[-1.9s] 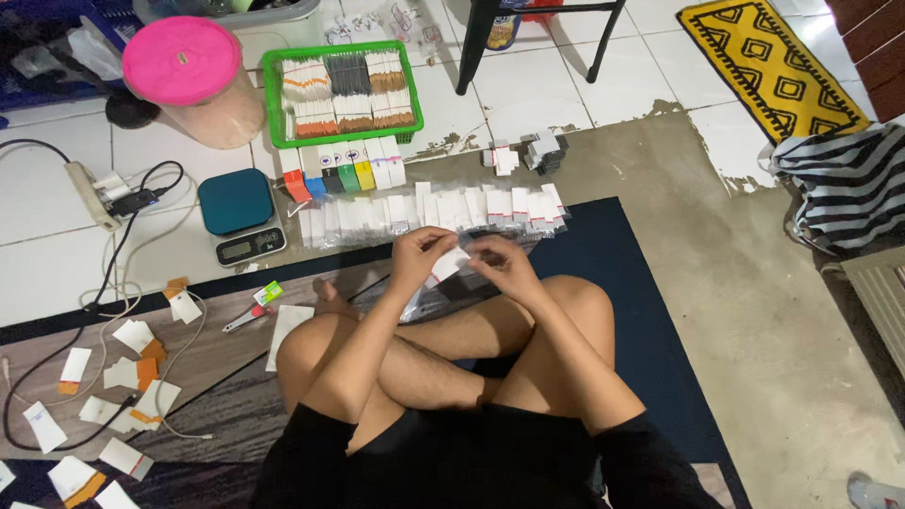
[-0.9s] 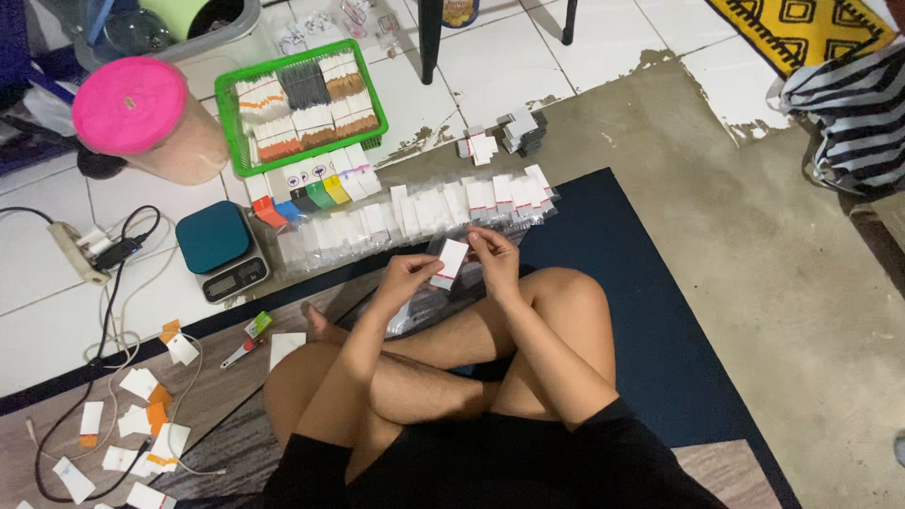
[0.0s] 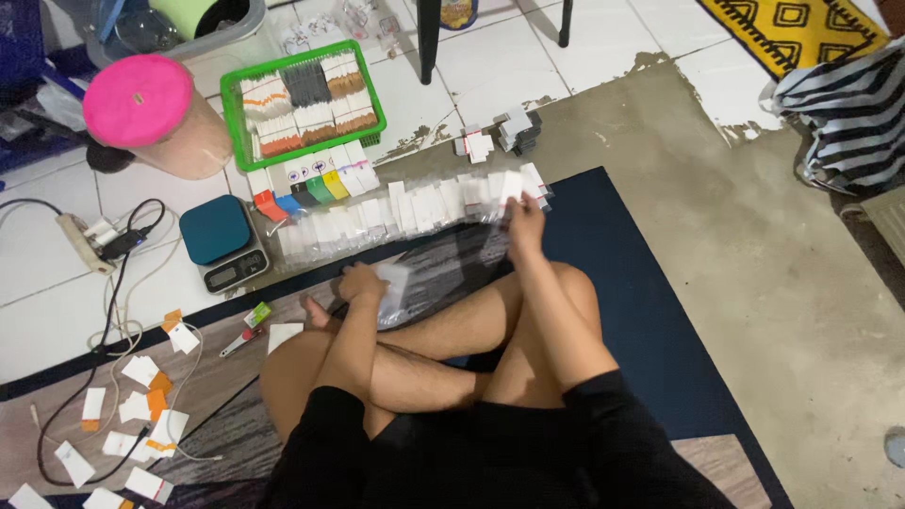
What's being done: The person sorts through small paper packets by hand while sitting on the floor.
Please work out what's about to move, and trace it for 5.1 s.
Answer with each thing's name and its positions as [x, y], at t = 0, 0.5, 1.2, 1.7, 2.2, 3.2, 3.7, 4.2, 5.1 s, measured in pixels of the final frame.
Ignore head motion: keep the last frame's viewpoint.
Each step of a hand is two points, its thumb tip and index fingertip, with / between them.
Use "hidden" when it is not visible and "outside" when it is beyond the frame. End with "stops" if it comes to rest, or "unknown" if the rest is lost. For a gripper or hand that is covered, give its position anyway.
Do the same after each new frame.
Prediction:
white red-striped paper packet in clear sleeve: [512, 191] [532, 186] [529, 185] [532, 185] [532, 185] [532, 185] [532, 185] hidden hidden
clear plastic sleeve: hidden [387, 284] [387, 286] [417, 278] [422, 268] [427, 261] [429, 255] [420, 229] [413, 233]
left hand: [384, 282]/[359, 272] [363, 278]/[362, 284] [383, 262]/[381, 264] [423, 255]/[422, 252] [418, 237]/[422, 239] [424, 232]/[427, 233] [419, 225]/[421, 228] [414, 215]/[410, 217] [408, 216]/[408, 217]
right hand: [508, 197]/[515, 193] [527, 191]/[543, 187] [504, 199]/[507, 189] [426, 253]/[426, 252] [427, 240]/[428, 240] [434, 230]/[434, 238] [435, 222]/[435, 220] [482, 147]/[491, 142] [555, 212]/[559, 202]

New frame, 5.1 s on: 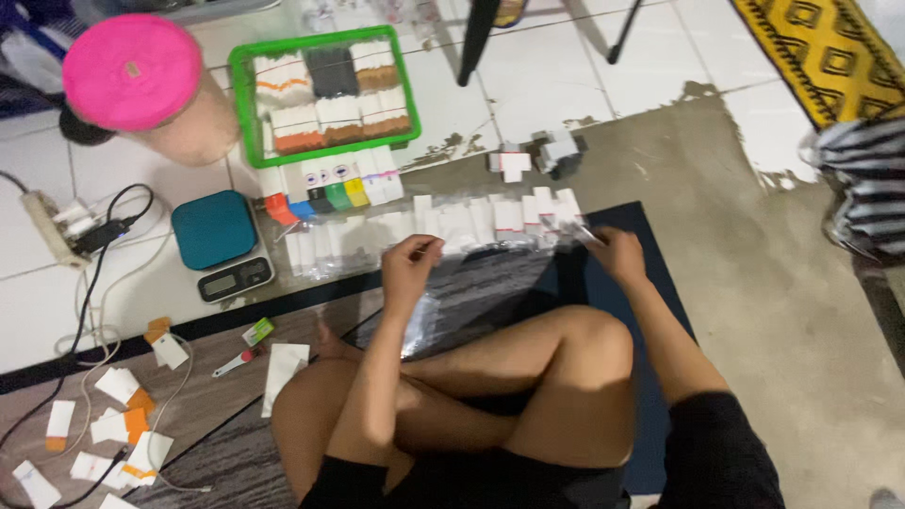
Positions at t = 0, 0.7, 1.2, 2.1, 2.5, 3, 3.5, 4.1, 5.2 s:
clear plastic sleeve: [443, 263] [430, 289] [511, 320] [583, 396] [581, 369] [550, 375] [624, 256] [566, 205] hidden
white paper packet with red stripe: [587, 235] [629, 341] [644, 315] [633, 433] [608, 391] [574, 397] [633, 264] [573, 204] [628, 255]
left hand: [441, 245]/[439, 245] [427, 276]/[425, 275] [504, 314]/[499, 307] [581, 394]/[584, 387] [559, 359]/[558, 350] [554, 351]/[554, 345] [462, 290]/[453, 280] [397, 304]/[376, 295] [386, 299]/[385, 295]
right hand: [588, 247]/[592, 237] [624, 351]/[631, 345] [643, 319]/[646, 314] [627, 402]/[624, 397] [621, 365]/[628, 360] [562, 385]/[578, 346] [619, 271]/[620, 267] [555, 228]/[555, 210] [588, 350]/[588, 333]

